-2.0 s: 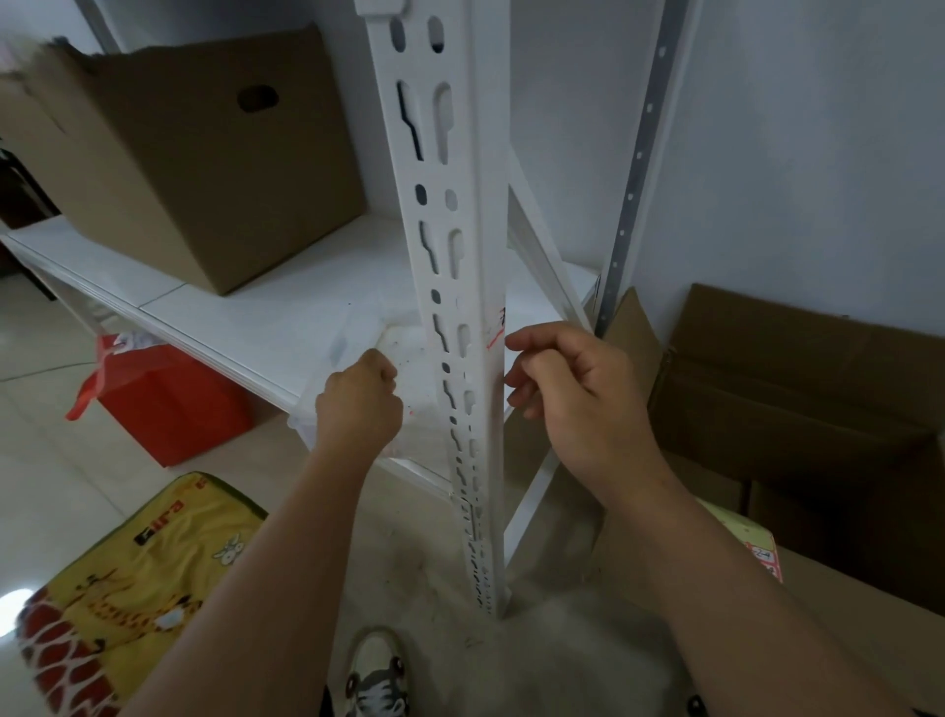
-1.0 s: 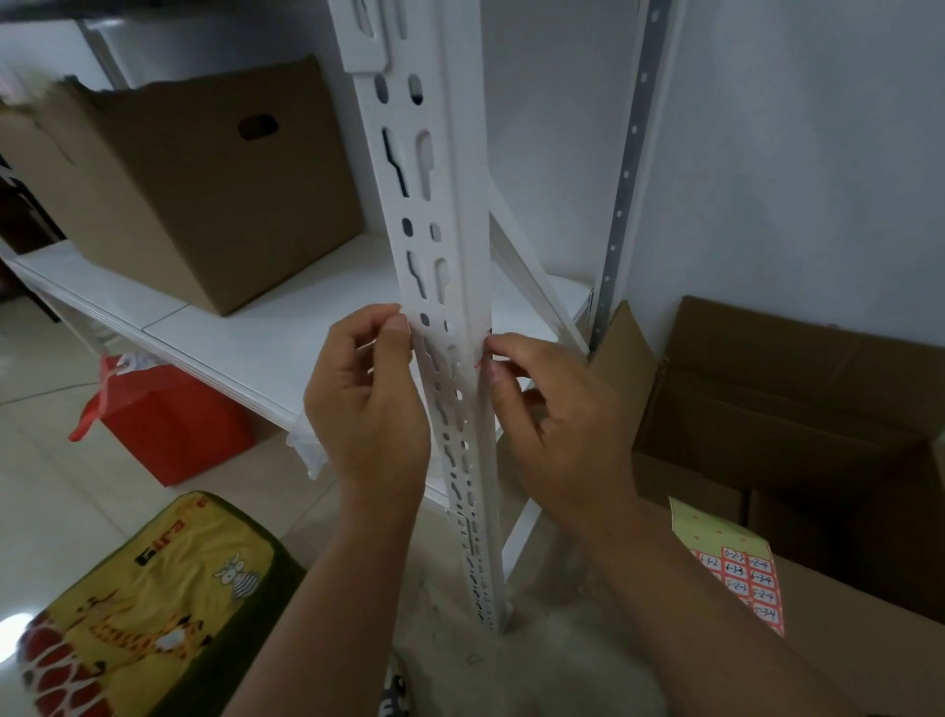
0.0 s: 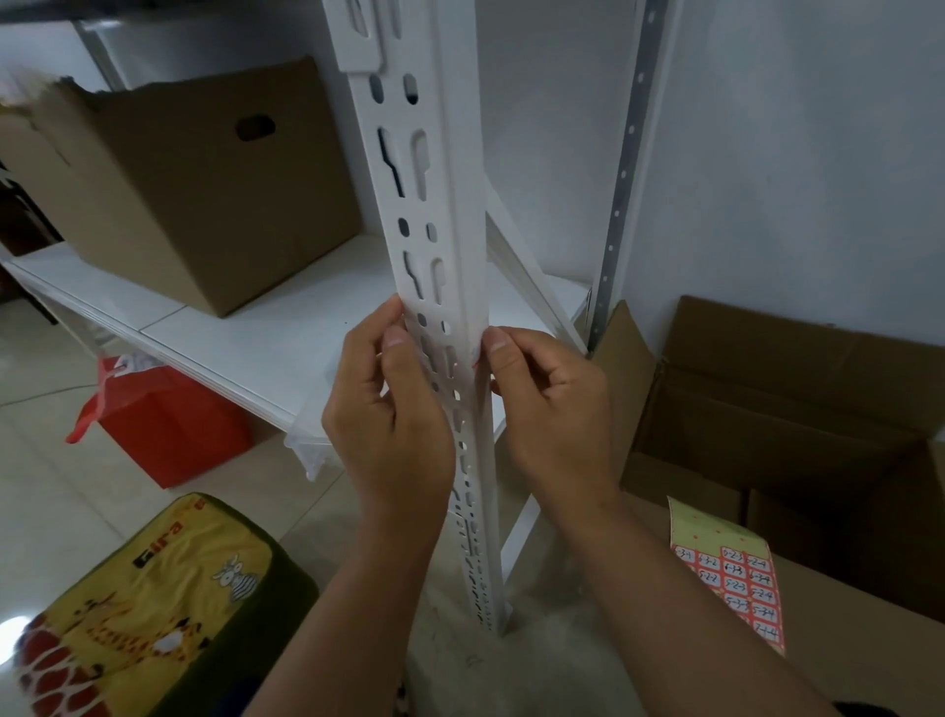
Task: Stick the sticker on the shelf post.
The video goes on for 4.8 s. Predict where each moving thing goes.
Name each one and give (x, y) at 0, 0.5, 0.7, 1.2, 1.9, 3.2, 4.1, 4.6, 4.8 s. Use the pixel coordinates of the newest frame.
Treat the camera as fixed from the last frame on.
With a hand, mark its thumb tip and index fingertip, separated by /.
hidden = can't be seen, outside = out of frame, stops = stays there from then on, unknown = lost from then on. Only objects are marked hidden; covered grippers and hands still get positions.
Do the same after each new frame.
left hand: (381, 334)/(398, 301) (387, 337)/(401, 299) (395, 340)/(403, 300) (392, 338)/(402, 301) (383, 341)/(401, 300) (377, 341)/(403, 305) (397, 347)/(412, 310) stops
right hand: (493, 333)/(477, 332) (492, 329)/(475, 334) (494, 330)/(476, 333) (488, 323)/(475, 336) (487, 327)/(481, 351) (499, 342)/(488, 364) (494, 333)/(478, 381) (490, 328)/(470, 369) (485, 332)/(471, 374)

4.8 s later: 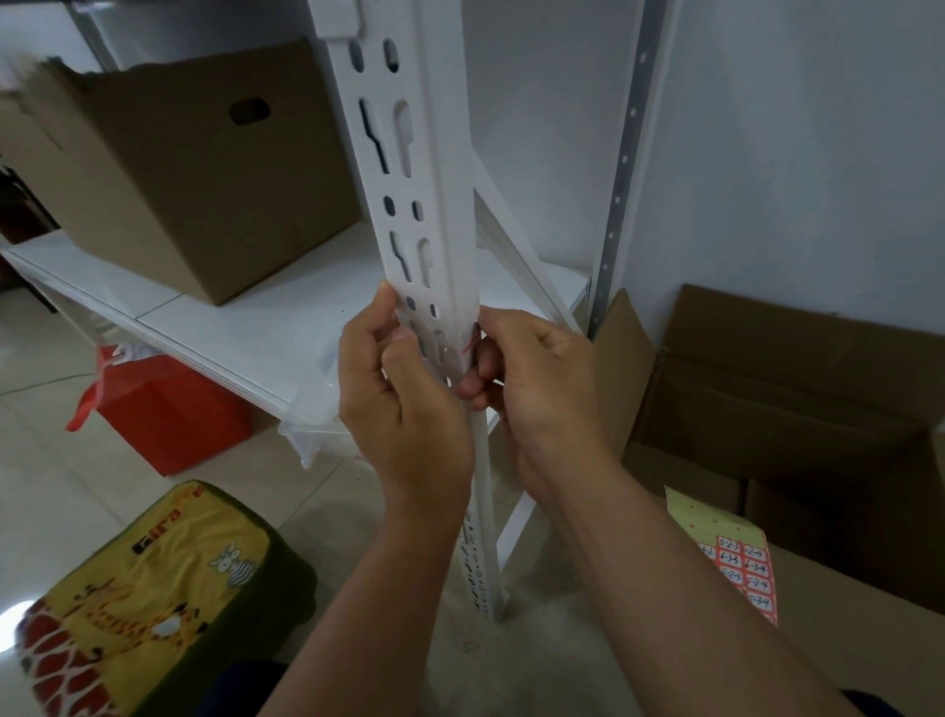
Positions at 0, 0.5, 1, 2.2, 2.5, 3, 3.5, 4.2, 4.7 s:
right hand: (478, 316)/(464, 360) (477, 316)/(465, 353) (478, 324)/(468, 357) (479, 327)/(477, 336) (477, 308)/(475, 327) (488, 318)/(486, 338) (474, 325)/(473, 319) (484, 329)/(490, 346) (477, 322)/(486, 324)

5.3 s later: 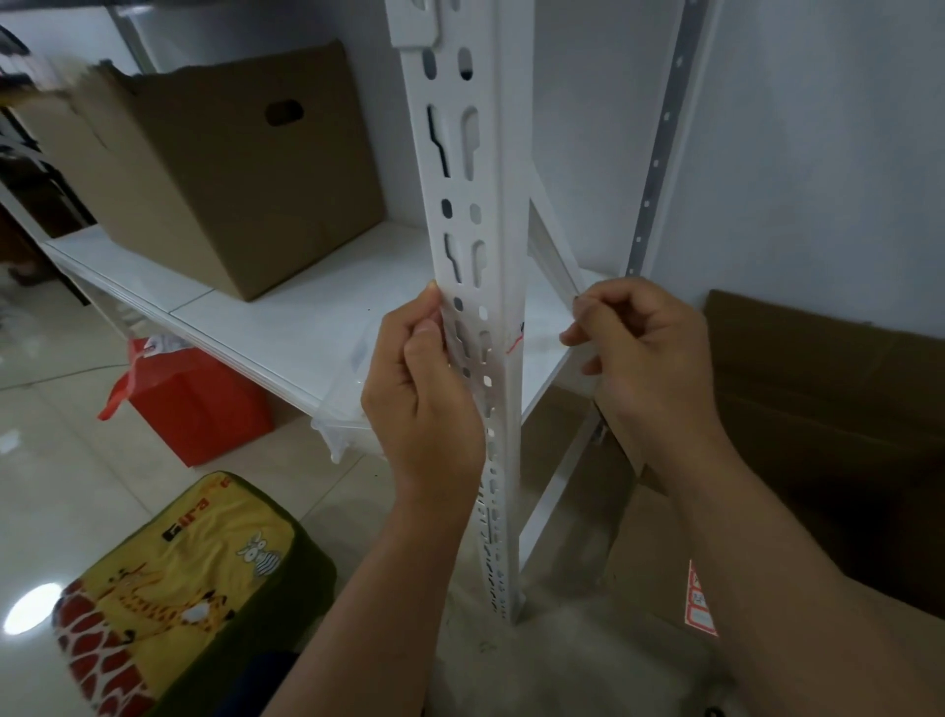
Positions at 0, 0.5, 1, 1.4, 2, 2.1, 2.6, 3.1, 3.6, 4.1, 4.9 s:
small red-and-white sticker scrap: (576, 300) (550, 316) (556, 325) hidden hidden hidden hidden hidden hidden hidden hidden
left hand: (417, 322)/(449, 294) (528, 339)/(488, 298) (546, 331)/(536, 324) (544, 332)/(521, 355) (402, 297)/(386, 373) (408, 320)/(392, 383) (434, 384)/(393, 320) (444, 328)/(434, 268) (529, 312)/(415, 253) (530, 315)/(437, 250) (532, 304)/(463, 281)
right hand: (585, 294)/(571, 295) (591, 324)/(543, 331) (599, 333)/(548, 351) (585, 335)/(535, 356) (574, 329)/(530, 350) (570, 335)/(535, 357) (549, 352)/(527, 385) (527, 374)/(493, 386) (584, 368)/(524, 387) stops

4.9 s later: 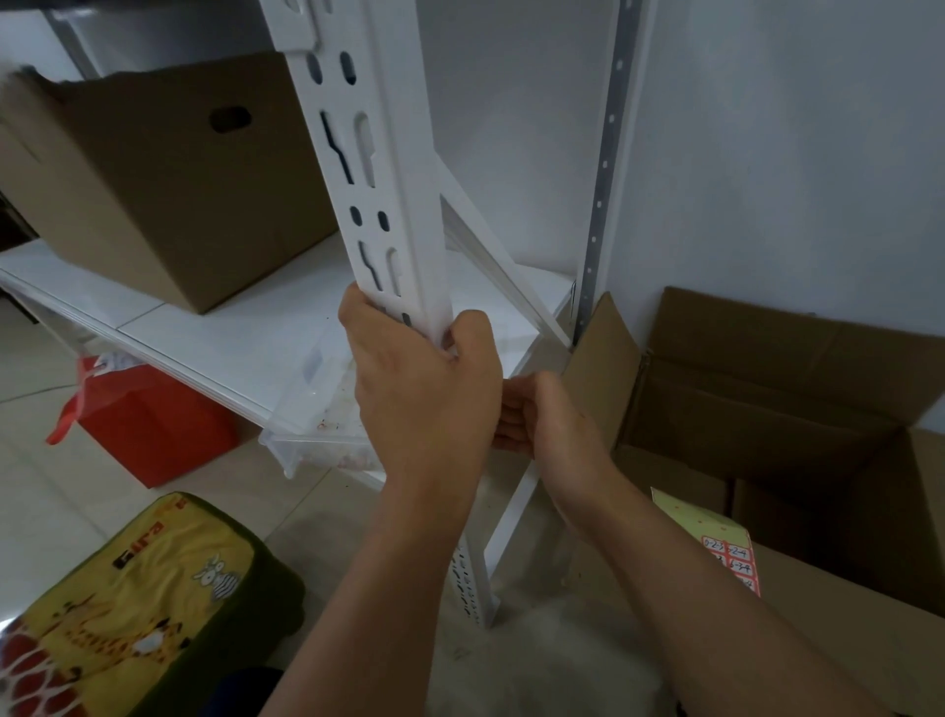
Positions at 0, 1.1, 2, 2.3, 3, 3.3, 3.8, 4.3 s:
left hand: (461, 312)/(392, 291) (357, 297)/(433, 280) (357, 297)/(448, 291) (362, 298)/(440, 284) (361, 299)/(443, 284) (358, 305)/(445, 298) (361, 301)/(441, 290) (355, 306)/(442, 299)
right hand: (526, 377)/(462, 393) (458, 328)/(449, 329) (456, 334)/(452, 331) (458, 334)/(455, 335) (447, 333)/(454, 343) (471, 337)/(460, 333) (452, 337)/(448, 340) (449, 339)/(454, 339)

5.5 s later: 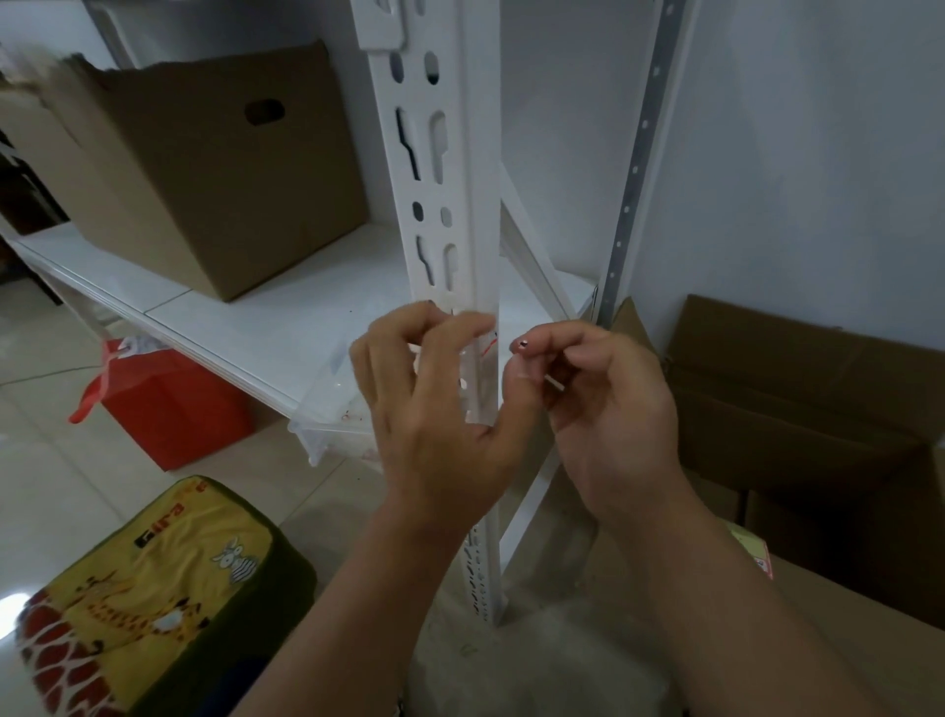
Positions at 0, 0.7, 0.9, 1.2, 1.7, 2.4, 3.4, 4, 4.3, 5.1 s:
left hand: (507, 341)/(468, 316) (488, 333)/(480, 335) (475, 326)/(473, 328) (442, 320)/(447, 333) (386, 345)/(377, 369) (405, 307)/(464, 328) (408, 306)/(469, 317) stops
right hand: (566, 358)/(520, 357) (561, 337)/(500, 337) (550, 342)/(482, 333) (558, 333)/(473, 339) (513, 346)/(498, 335) (512, 346)/(501, 333) (508, 339)/(498, 334) (509, 365)/(499, 352) (500, 350)/(499, 336) (506, 344)/(500, 339)

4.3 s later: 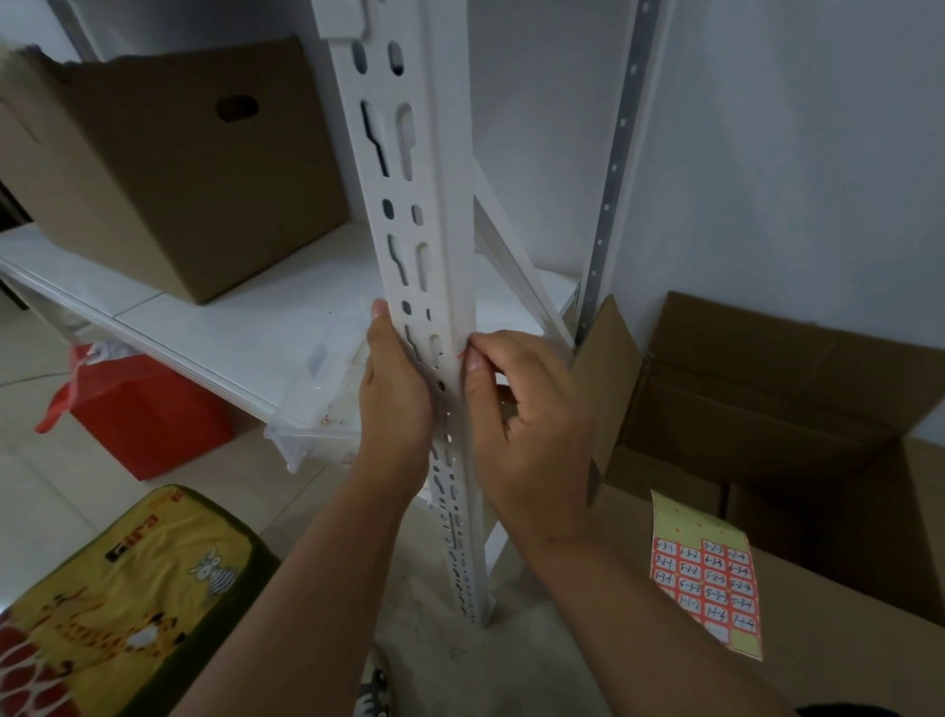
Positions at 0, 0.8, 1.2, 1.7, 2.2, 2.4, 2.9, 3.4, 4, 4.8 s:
right hand: (479, 351)/(478, 337) (485, 345)/(479, 340) (472, 381)/(471, 394) (480, 338)/(461, 334) (482, 335)/(463, 323) (481, 335)/(466, 325) (479, 333)/(461, 336) (476, 333)/(459, 341) (478, 330)/(463, 336) (473, 334)/(467, 357)

